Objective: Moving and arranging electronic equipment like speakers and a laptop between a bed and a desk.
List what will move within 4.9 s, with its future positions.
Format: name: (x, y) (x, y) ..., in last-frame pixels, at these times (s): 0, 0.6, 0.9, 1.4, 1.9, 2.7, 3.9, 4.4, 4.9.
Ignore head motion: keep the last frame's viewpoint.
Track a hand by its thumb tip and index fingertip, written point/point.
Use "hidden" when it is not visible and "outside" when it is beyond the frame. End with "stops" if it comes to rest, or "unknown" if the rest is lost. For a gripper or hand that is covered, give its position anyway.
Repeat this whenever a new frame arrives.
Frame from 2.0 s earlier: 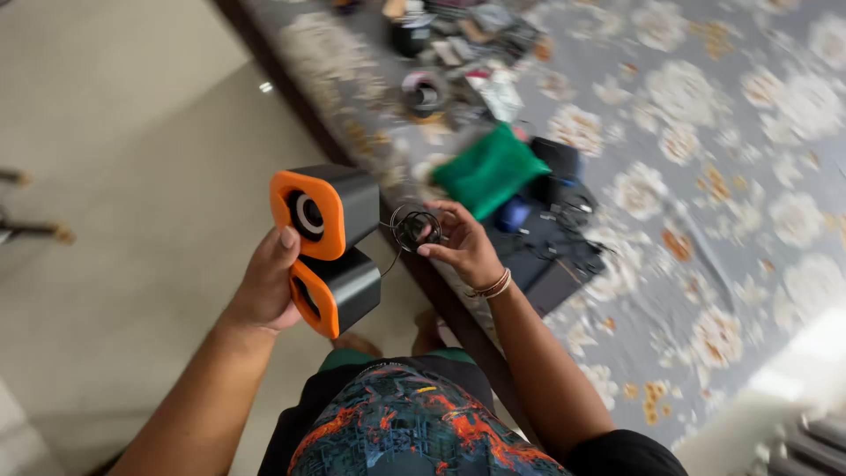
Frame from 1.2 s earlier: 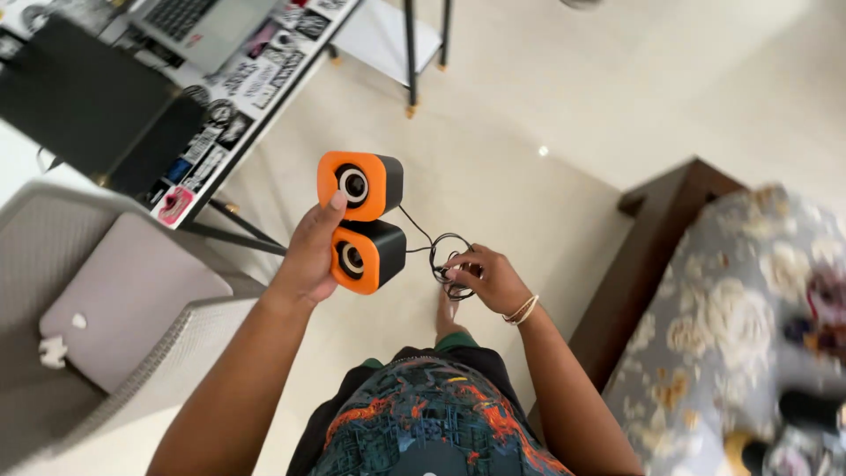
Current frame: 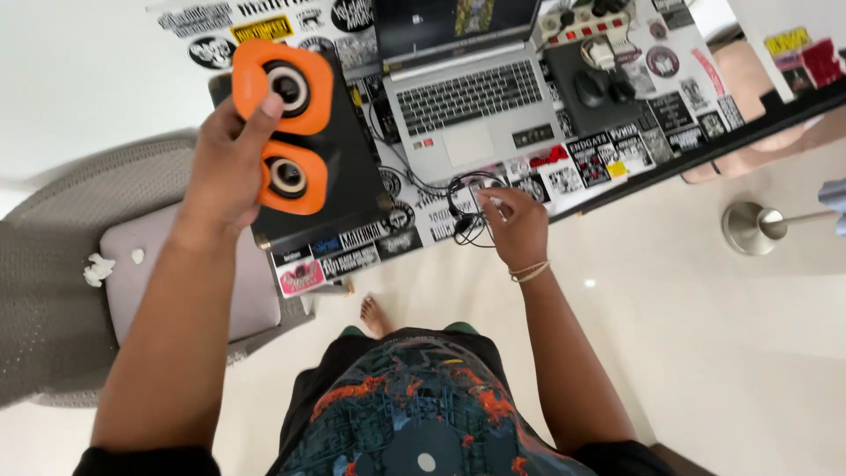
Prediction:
orange and black speaker: (283, 87) (196, 128) (157, 135) (249, 131) (271, 138) (283, 146) stops
orange and black speaker: (293, 178) (233, 179) (203, 183) (271, 180) (295, 179) (281, 183) stops
black speaker cable: (472, 208) (465, 127) (447, 106) (444, 101) (442, 68) (444, 65) (424, 108) (450, 145) (450, 128)
left hand: (271, 100)/(291, 98) (197, 130)/(210, 140) (161, 136)/(170, 154) (252, 133)/(223, 138) (296, 141)/(245, 146) (420, 147)/(412, 115) (372, 125)/(384, 129) (372, 170)/(381, 166) (386, 201)/(385, 203)
right hand: (479, 199)/(482, 191) (571, 66)/(568, 50) (617, 32)/(611, 22) (562, 25)/(568, 4) (522, 5)/outside (509, 19)/(508, 14) (520, 88)/(524, 86) outside (571, 30)/(555, 40)

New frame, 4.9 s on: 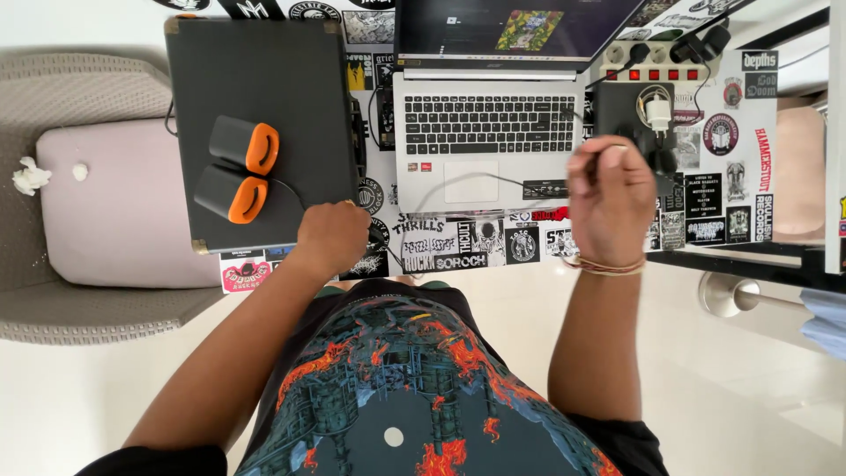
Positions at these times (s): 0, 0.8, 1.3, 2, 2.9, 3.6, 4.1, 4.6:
black speaker cable: (443, 192) (397, 203) (383, 213) (375, 182) (360, 213) (361, 202) (368, 197) (374, 197)
left hand: (353, 236)/(353, 235) (372, 137)/(410, 144) (334, 149)/(352, 150) (418, 200)/(400, 171) (303, 152)/(327, 169) (374, 214)/(375, 222) (417, 224)/(411, 220) (428, 227)/(409, 209)
right hand: (619, 146)/(596, 148) (426, 194)/(409, 200) (493, 167)/(485, 162) (399, 160)/(395, 150) (422, 109)/(430, 112) (378, 117)/(370, 118) (385, 124)/(378, 128) (383, 130)/(377, 125)

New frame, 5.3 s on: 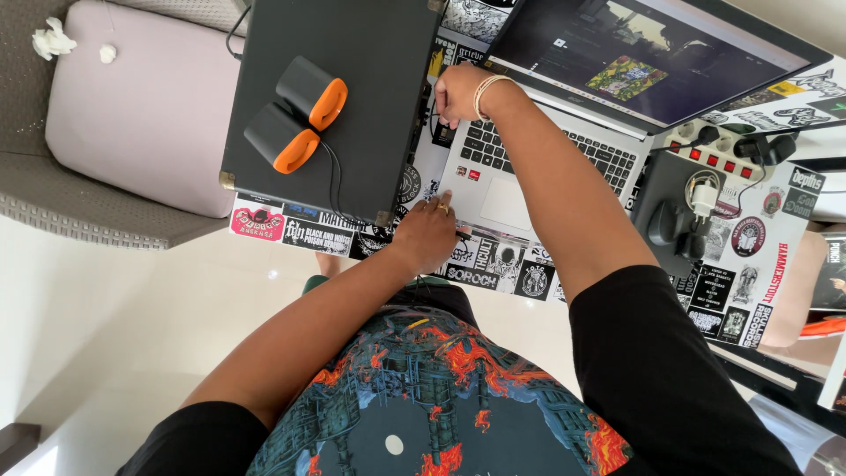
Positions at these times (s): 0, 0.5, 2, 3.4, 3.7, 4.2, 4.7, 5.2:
black speaker cable: (415, 185) (414, 186) (414, 181) (479, 277) (477, 261) (479, 248) stops
left hand: (458, 235)/(446, 208) (455, 237)/(443, 213) (456, 239)/(448, 207) (418, 273)/(433, 252) (455, 257)/(450, 247) (473, 251)/(462, 239) stops
right hand: (453, 118)/(447, 116) (449, 122)/(446, 120) (433, 138)/(431, 134) (684, 311)/(691, 298) (675, 249)/(668, 251) (650, 199)/(636, 204) (639, 192)/(631, 204) (646, 195)/(637, 193)

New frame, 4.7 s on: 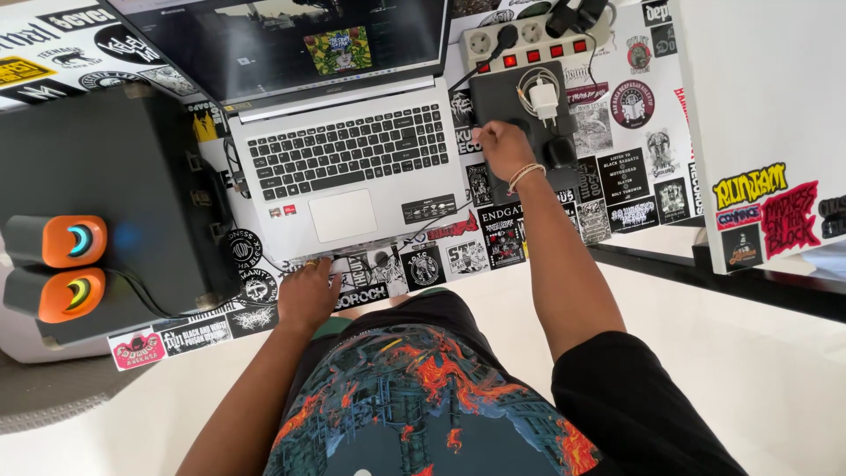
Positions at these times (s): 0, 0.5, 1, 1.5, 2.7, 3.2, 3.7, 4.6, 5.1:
orange and black speaker: (58, 242) (58, 242) (58, 242) (58, 242) (58, 242) (52, 246) (87, 254) (130, 255) (139, 253)
orange and black speaker: (55, 294) (55, 294) (55, 294) (55, 294) (55, 294) (52, 295) (61, 304) (85, 315) (88, 316)
black speaker cable: (397, 247) (399, 246) (400, 246) (402, 253) (361, 275) stops
left hand: (339, 276)/(326, 269) (338, 275)/(327, 270) (294, 247)/(254, 229) (298, 237)/(254, 228) (98, 305)/(37, 295) (74, 314)/outside (82, 328)/(13, 306) (102, 340)/(40, 313) (105, 341)/(41, 307)
right hand: (476, 130)/(480, 144) (481, 130)/(477, 131) (478, 125)/(473, 131) (469, 123)/(464, 143) (288, 159)/(286, 150) (100, 258)/outside (117, 248)/(45, 241) (158, 256)/(98, 242) (186, 249)/(124, 217)

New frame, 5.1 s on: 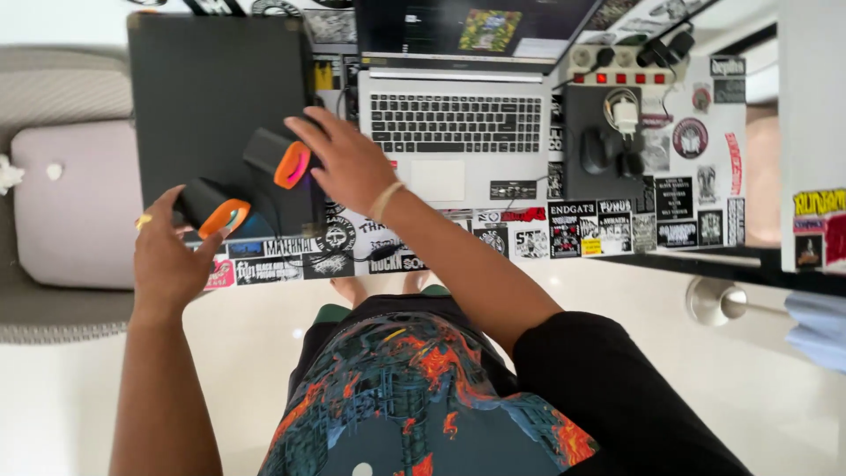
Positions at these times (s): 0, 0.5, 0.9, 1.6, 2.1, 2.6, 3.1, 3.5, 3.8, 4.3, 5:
left hand: (223, 237)/(177, 190) (343, 213)/(328, 190) (441, 209)/(444, 182) (443, 207)/(444, 187) (442, 206)/(444, 188) (451, 163)/(444, 135) (483, 149)/(474, 110) (490, 145)/(479, 105) stops
right hand: (322, 164)/(292, 118) (620, 166)/(638, 159) (585, 147)/(601, 131) (586, 151)/(596, 134) (586, 152)/(596, 135) (586, 152)/(602, 132) (586, 153)/(602, 133) (586, 153)/(601, 133) (585, 152)/(600, 132) (587, 149)/(599, 133) (582, 147)/(590, 131)

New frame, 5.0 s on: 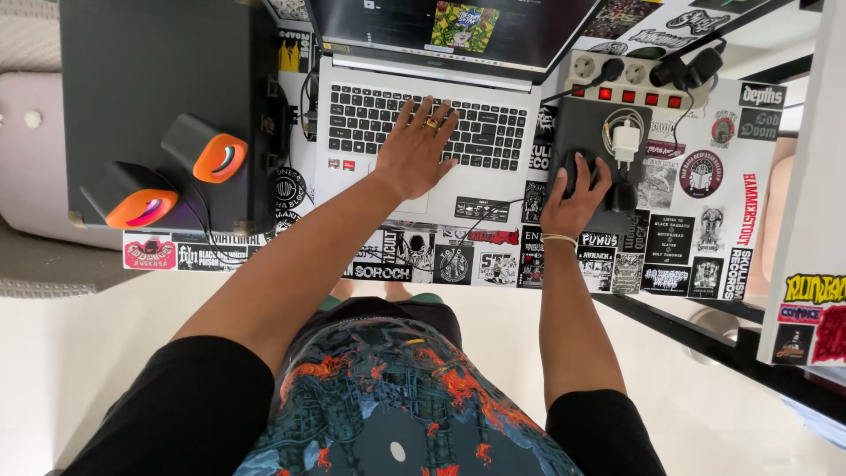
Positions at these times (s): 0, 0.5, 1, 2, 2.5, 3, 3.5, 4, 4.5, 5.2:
left hand: (455, 160)/(453, 112) (456, 160)/(453, 115) (456, 160)/(454, 114) (458, 160)/(455, 112) (458, 160)/(455, 112) (456, 154)/(450, 109) (454, 157)/(448, 113) (373, 181)/(361, 151) (327, 204)/(302, 183) (358, 247)/(353, 238)
right hand: (565, 171)/(577, 154) (565, 171)/(585, 152) (569, 171)/(591, 156) (572, 172)/(595, 159) (573, 173)/(595, 159) (573, 172)/(596, 159) (572, 173)/(597, 160) (537, 194)/(565, 183) (533, 198)/(528, 202) (526, 181)/(525, 180)

